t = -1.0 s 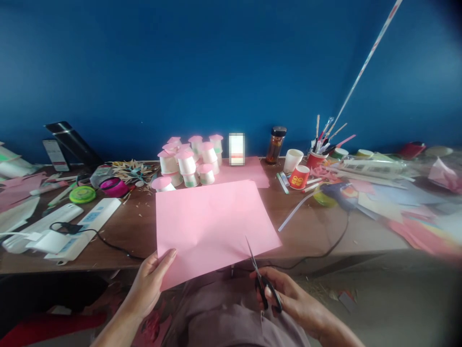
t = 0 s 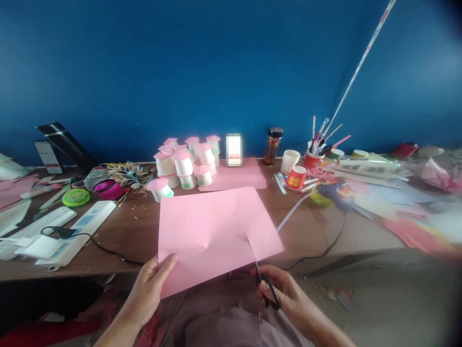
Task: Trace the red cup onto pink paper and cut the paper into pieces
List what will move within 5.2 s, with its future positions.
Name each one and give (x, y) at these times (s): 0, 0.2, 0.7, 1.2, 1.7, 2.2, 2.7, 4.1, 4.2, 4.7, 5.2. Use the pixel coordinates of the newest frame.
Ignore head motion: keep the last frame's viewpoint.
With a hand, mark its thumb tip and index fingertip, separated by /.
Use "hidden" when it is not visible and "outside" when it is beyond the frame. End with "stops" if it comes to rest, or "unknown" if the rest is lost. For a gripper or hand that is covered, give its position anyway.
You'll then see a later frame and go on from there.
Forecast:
large pink paper sheet: (215, 237) (216, 238) (215, 237) (216, 244) (216, 247) (215, 248) (217, 247) (221, 243) (221, 243) (216, 239) (218, 236)
left hand: (181, 255)/(182, 256) (181, 258)/(182, 264) (184, 258)/(186, 255) (186, 251)/(187, 251) (188, 249)/(188, 247) (178, 230)/(169, 226) (200, 213)/(197, 210) (209, 203)/(210, 206) (208, 203)/(209, 205) (205, 201)/(206, 202) (228, 275)/(232, 260)
right hand: (260, 281)/(253, 278) (261, 278)/(253, 278) (255, 276)/(252, 279) (254, 278)/(251, 279) (257, 275)/(251, 275) (253, 274)/(249, 275) (253, 274)/(248, 275) (258, 275)/(257, 282) stops

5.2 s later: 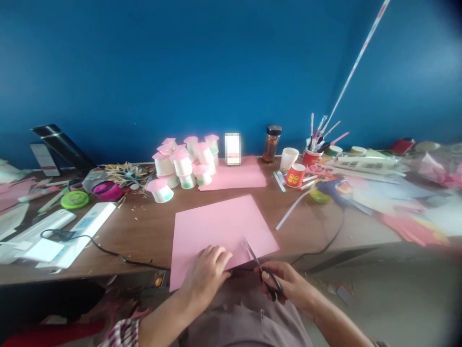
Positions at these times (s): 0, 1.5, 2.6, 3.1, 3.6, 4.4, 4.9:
large pink paper sheet: (219, 235) (224, 239) (225, 240) (223, 239) (225, 242) stops
black-handled scissors: (261, 269) (259, 255) (259, 254) (258, 253) (259, 252) stops
left hand: (230, 273)/(234, 258) (235, 272)/(241, 265) (236, 274)/(243, 266) (233, 272)/(241, 266) (235, 275)/(243, 270) (237, 279)/(245, 274) (238, 280)/(245, 276)
right hand: (260, 271)/(257, 277) (254, 253)/(258, 269) (255, 250)/(258, 266) (255, 251)/(259, 266) (257, 249)/(258, 266) (255, 248)/(256, 258) (254, 245)/(256, 259)

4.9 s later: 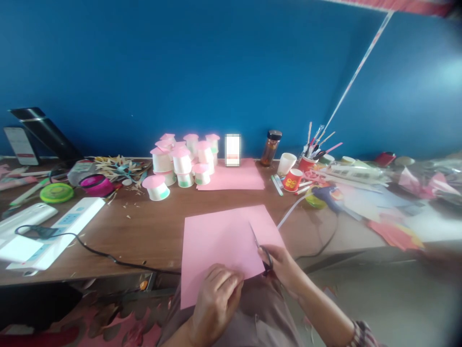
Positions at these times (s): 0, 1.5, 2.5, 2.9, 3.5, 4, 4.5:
large pink paper sheet: (225, 247) (228, 249) (232, 259) (232, 259) (230, 258) (227, 258) (227, 261)
black-handled scissors: (261, 251) (263, 246) (266, 246) (265, 246) (264, 246) (262, 244) (262, 238)
left hand: (239, 282)/(247, 278) (244, 206)/(243, 208) (244, 209)/(243, 212) stops
right hand: (256, 247)/(256, 260) (260, 246)/(257, 257) (262, 246)/(259, 255) (261, 246)/(257, 255) (259, 247)/(256, 253) (261, 246)/(256, 253) (259, 239)/(261, 251)

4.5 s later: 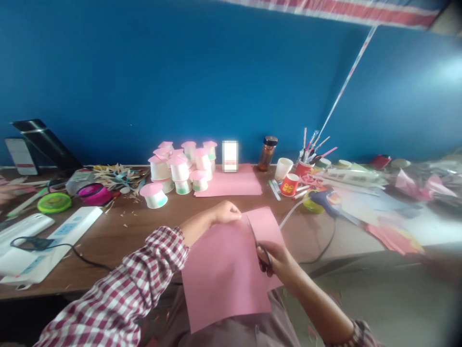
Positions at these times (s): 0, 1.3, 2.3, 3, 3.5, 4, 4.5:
large pink paper sheet: (224, 270) hidden (201, 233) (202, 243) (211, 262) stops
black-handled scissors: (259, 246) (255, 215) (244, 307) (243, 306) (248, 307) (263, 334) (251, 321)
right hand: (255, 246)/(258, 259) (251, 214)/(249, 215) (242, 317)/(237, 311) (241, 321)/(236, 307) (247, 324)/(241, 310) outside/(257, 346) (251, 333)/(247, 330)

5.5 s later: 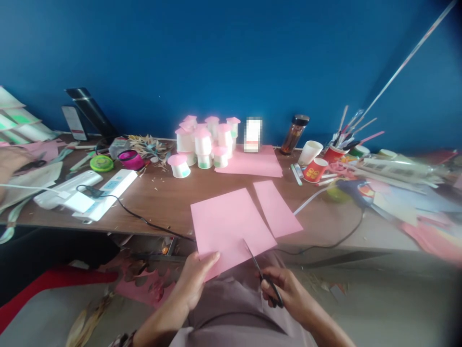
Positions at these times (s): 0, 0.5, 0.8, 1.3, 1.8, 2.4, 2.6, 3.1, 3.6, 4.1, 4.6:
large pink paper sheet: (230, 228) (231, 230) (232, 231) (237, 237) (237, 239) (237, 239) (237, 238) (239, 244) (238, 246) (238, 248) (238, 238)
left hand: (223, 252)/(227, 251) (225, 253)/(229, 251) (225, 255)/(229, 253) (229, 261)/(233, 265) (232, 262)/(238, 265) (218, 246)/(220, 248) (214, 237)/(216, 241) (221, 246)/(219, 252) (221, 248)/(219, 252) (217, 239)/(215, 244) (214, 239)/(212, 240)
right hand: (260, 280)/(257, 282) (260, 281)/(259, 283) (263, 281)/(259, 283) (264, 280)/(261, 285) (262, 275)/(261, 285) (260, 274)/(262, 287) (261, 274)/(262, 286) (264, 272)/(265, 291) (263, 271)/(265, 290) (262, 271)/(262, 286) (266, 272)/(264, 288)

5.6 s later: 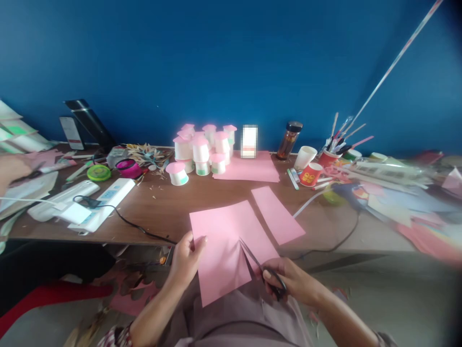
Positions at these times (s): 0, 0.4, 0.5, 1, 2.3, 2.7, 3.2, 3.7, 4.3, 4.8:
large pink paper sheet: (229, 247) (227, 247) (227, 247) (230, 249) (236, 261) (235, 261) (234, 261) (237, 263) (238, 266) (236, 258)
black-handled scissors: (263, 270) (260, 270) (261, 270) (261, 269) (263, 262) (262, 261) (262, 261) (263, 258) (262, 255) (257, 238)
left hand: (208, 238)/(206, 237) (205, 236)/(201, 242) (205, 235)/(201, 240) (208, 237)/(206, 241) (214, 241)/(210, 247) (214, 242)/(210, 249) (215, 241)/(211, 247) (218, 244)/(211, 255) (219, 246)/(216, 252) (216, 238)/(212, 243)
right hand: (261, 271)/(262, 283) (258, 272)/(260, 285) (258, 273)/(263, 287) (259, 269)/(265, 287) (261, 263)/(259, 277) (261, 262)/(256, 272) (260, 262)/(253, 271) (260, 261)/(254, 268) (259, 259)/(257, 270) (253, 239)/(251, 250)

